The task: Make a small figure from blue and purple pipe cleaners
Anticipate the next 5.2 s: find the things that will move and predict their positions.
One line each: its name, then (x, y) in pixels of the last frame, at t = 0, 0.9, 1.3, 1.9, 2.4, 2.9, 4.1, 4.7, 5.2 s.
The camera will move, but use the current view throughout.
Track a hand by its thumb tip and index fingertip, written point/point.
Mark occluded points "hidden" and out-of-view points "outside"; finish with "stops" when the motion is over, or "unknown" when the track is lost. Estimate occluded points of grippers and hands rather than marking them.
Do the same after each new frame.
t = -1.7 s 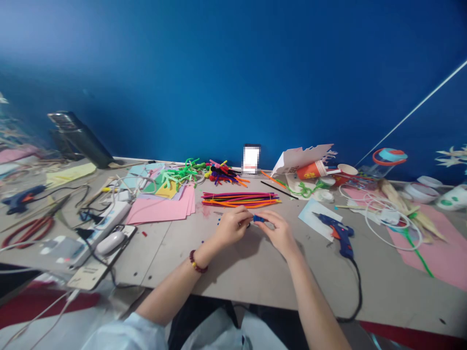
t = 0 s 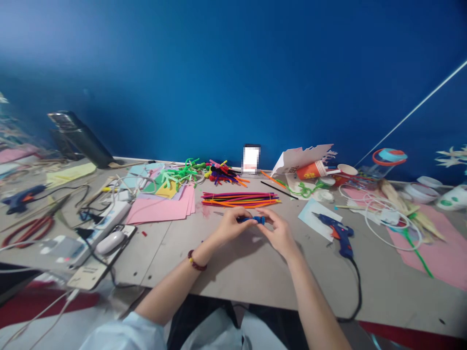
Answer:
left hand: (258, 221)/(253, 222) (257, 222)/(256, 219) (256, 220)/(257, 215) (256, 221)/(257, 215) (256, 223)/(257, 213) (255, 219)/(253, 213) (255, 218)/(254, 215) (255, 218)/(255, 219) (254, 215)/(252, 227)
right hand: (258, 223)/(256, 210) (256, 224)/(253, 210) (262, 215)/(257, 213) (258, 218)/(257, 214) (258, 219)/(257, 214) (259, 219)/(259, 213) (257, 221)/(256, 214) stops

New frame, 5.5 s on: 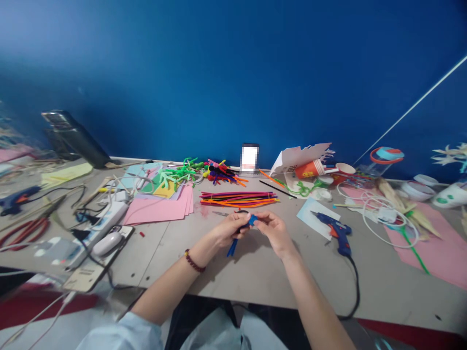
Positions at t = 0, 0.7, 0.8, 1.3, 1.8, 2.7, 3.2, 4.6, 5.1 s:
left hand: (253, 215)/(252, 227) (254, 214)/(252, 229) (253, 212)/(252, 228) (254, 213)/(254, 227) (257, 217)/(256, 222) (253, 219)/(255, 212) (253, 219)/(257, 212) (253, 216)/(250, 211) (252, 217)/(250, 212)
right hand: (254, 221)/(255, 217) (257, 217)/(254, 213) (257, 217)/(254, 213) (257, 215)/(255, 214) (259, 213)/(257, 213) (257, 217)/(256, 212) stops

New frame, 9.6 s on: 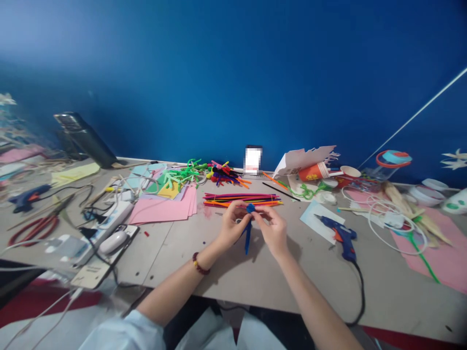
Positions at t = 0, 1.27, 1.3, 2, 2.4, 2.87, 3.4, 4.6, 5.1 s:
left hand: (252, 214)/(247, 206) (251, 217)/(251, 210) (250, 217)/(251, 210) (252, 218)/(254, 215) stops

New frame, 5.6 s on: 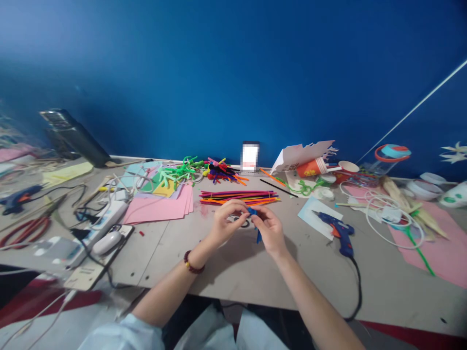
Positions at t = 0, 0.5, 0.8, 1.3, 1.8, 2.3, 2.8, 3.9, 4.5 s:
blue and purple pipe cleaner figure: (252, 213) (252, 213) (254, 216) (252, 219) (252, 224) (252, 223) (251, 219) (250, 213) (251, 213)

